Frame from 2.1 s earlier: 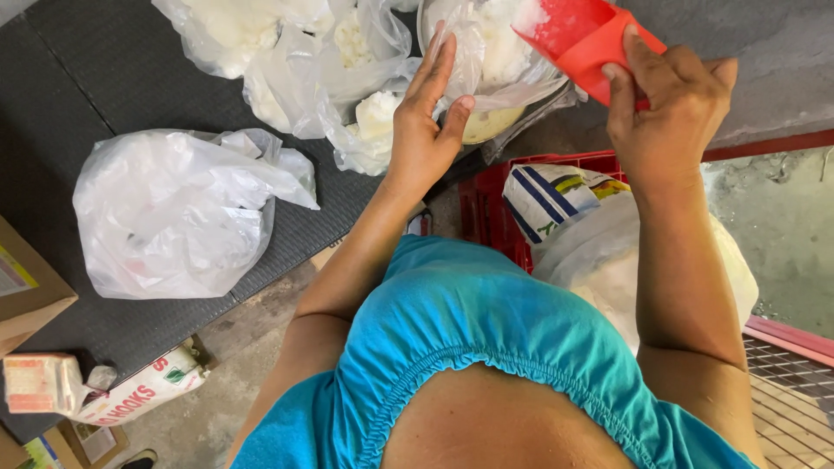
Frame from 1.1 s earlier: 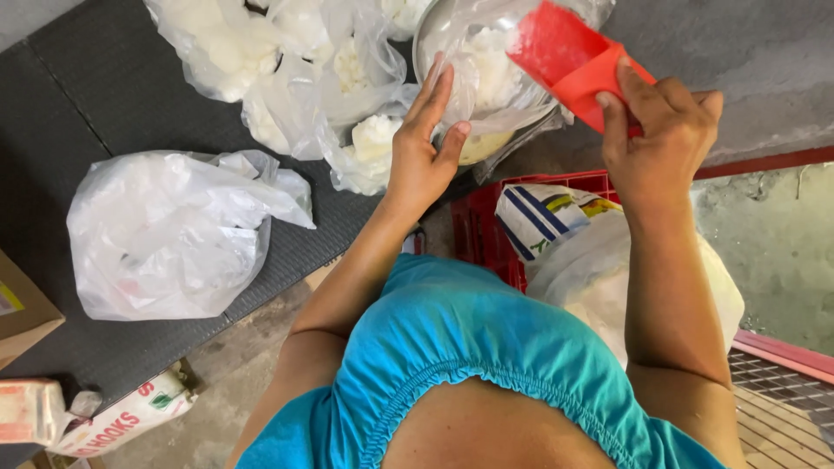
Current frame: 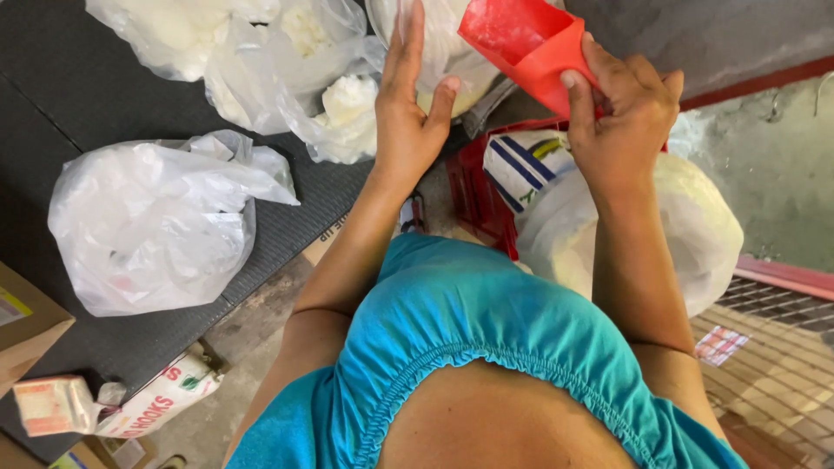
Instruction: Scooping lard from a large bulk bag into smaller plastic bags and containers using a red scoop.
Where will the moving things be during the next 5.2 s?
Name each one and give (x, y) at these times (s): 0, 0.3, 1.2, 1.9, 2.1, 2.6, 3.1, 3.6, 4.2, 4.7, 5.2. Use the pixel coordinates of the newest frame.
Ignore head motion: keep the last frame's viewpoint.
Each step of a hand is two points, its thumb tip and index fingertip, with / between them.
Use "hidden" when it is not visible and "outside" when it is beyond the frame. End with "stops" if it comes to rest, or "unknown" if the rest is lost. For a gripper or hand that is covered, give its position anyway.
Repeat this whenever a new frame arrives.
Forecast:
red plastic scoop: (532, 47) (639, 119) (584, 203) (544, 174) (529, 176) (554, 185) (537, 172) (548, 175) (552, 166) (571, 179) (604, 194)
left hand: (452, 76)/(416, 18) (476, 91)/(428, 43) (546, 171)/(564, 136) (507, 162)/(561, 129) (508, 163)/(566, 134) (507, 158)/(564, 126) (521, 160)/(578, 139) (522, 163)/(578, 140) (531, 169)/(594, 141) (520, 164)/(581, 128) (501, 99)/(510, 73)
right hand: (576, 81)/(593, 44) (667, 130)/(692, 107) (601, 232)/(608, 202) (545, 191)/(553, 193) (532, 193)/(542, 191) (558, 202)/(567, 201) (540, 189)/(547, 183) (551, 192)/(559, 188) (558, 177)/(563, 171) (576, 201)/(586, 200) (616, 241)/(630, 242)

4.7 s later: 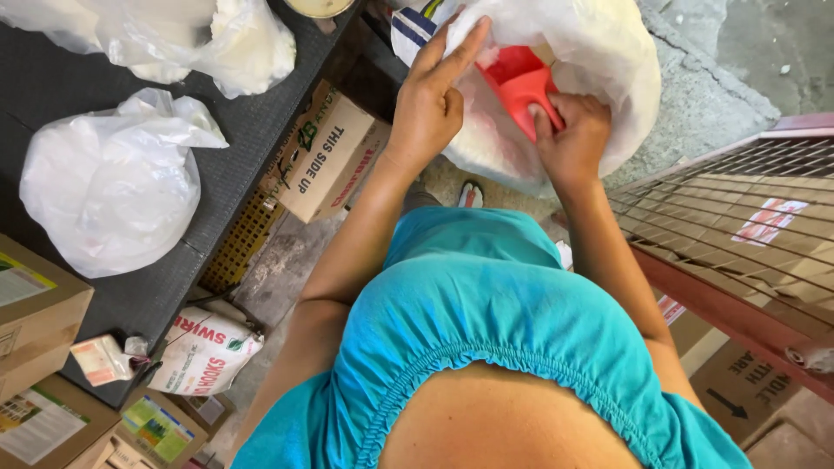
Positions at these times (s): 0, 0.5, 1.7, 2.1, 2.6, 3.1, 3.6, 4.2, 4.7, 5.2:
red plastic scoop: (523, 86) (529, 105) outside outside outside outside outside outside outside outside
left hand: (442, 90)/(487, 27) (405, 15)/outside (224, 52)/(170, 8) (227, 44)/(179, 1) (266, 75)/(209, 25) (257, 71)/(198, 23) (258, 74)/(198, 24) (251, 72)/(192, 24) (248, 67)/(181, 17) (248, 56)/(170, 7)
right hand: (535, 111)/(546, 106) (556, 159)/(571, 156) outside outside outside outside outside outside outside outside

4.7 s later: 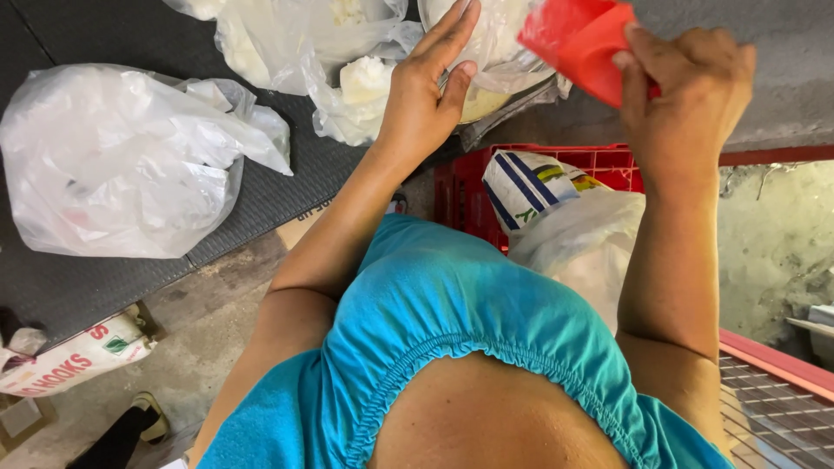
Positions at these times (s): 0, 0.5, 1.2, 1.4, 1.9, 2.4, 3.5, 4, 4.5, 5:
red plastic scoop: (584, 43) (594, 41) (635, 104) (665, 139) (680, 199) (650, 245) (564, 215) (576, 218) (568, 217) (583, 196)
left hand: (472, 67)/(476, 9) (463, 58)/outside (457, 37)/(442, 0) (478, 59)/(463, 6) (567, 178)/(585, 127) (555, 189)/(581, 153) (557, 210)/(578, 177) (563, 215)/(585, 184) (564, 214)/(585, 187) (558, 202)/(580, 172)
right hand: (634, 78)/(633, 39) (634, 74)/(644, 35) (668, 118)/(697, 94) (698, 159)/(725, 133) (703, 239)/(723, 217) (667, 288)/(678, 282) (550, 239)/(555, 227) (561, 235)/(561, 231) (568, 239)/(575, 227) (596, 210)/(608, 197)

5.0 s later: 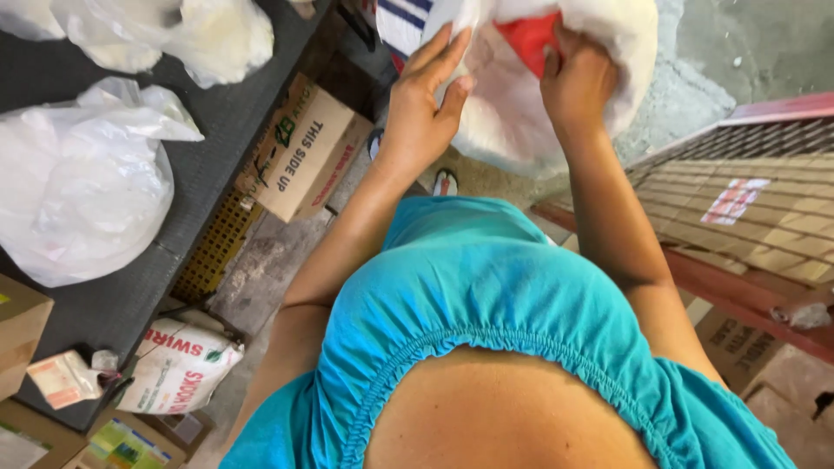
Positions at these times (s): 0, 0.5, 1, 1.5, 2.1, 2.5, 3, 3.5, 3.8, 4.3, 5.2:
red plastic scoop: (529, 36) (553, 31) (512, 11) (511, 39) (517, 20) (516, 26) (503, 30) (500, 32) (496, 42) (502, 74) (504, 54)
left hand: (467, 74)/(465, 23) (472, 72)/(470, 21) (470, 69)/(467, 17) (456, 54)/(451, 5) (453, 60)/(452, 15) (454, 63)/(454, 18) (457, 64)/(459, 17) (459, 62)/(465, 18) (453, 66)/(458, 23) (448, 57)/(451, 15) (450, 60)/(455, 21)
right hand: (554, 42)/(560, 17) (566, 50)/(571, 25) (525, 2)/(533, 5) (533, 14)/(534, 1) (533, 35)/(534, 26) (542, 33)/(527, 20) (535, 28)/(514, 18) (512, 45)/(507, 25) (507, 56)/(510, 35) (521, 76)/(518, 58) (525, 57)/(529, 39)

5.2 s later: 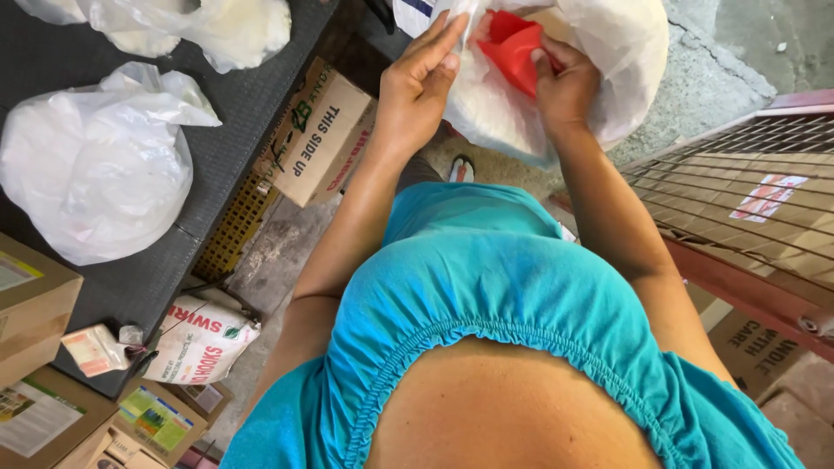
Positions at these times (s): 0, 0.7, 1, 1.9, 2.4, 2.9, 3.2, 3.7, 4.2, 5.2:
red plastic scoop: (513, 51) (540, 25) (531, 69) (496, 66) (504, 55) (510, 37) (501, 30) (493, 40) (487, 44) (512, 45)
left hand: (457, 58)/(462, 18) (453, 56)/(459, 16) (449, 52)/(453, 12) (443, 62)/(449, 23) (442, 63)/(446, 23) (443, 63)/(448, 24) (446, 63)/(449, 24) (443, 65)/(447, 26) (445, 68)/(449, 28) (445, 70)/(450, 34)
right hand: (535, 54)/(539, 36) (560, 33)/(566, 7) (568, 83)/(577, 59) (509, 95)/(500, 86) (535, 54)/(532, 30) (537, 47)/(529, 21) (524, 44)/(514, 31) (500, 74)/(494, 60) (503, 70)/(503, 60) (544, 38)/(528, 32)

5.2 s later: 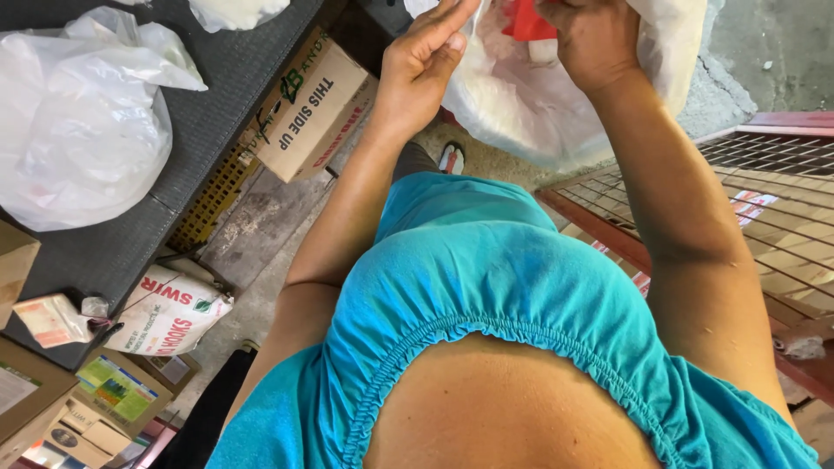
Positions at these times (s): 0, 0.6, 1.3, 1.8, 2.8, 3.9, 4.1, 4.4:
red plastic scoop: (529, 20) (533, 20) (520, 17) (528, 27) (544, 47) (523, 20) stops
left hand: (463, 35)/outside (464, 40)/outside (468, 39)/outside (475, 42)/(488, 1) (478, 47)/(493, 6) stops

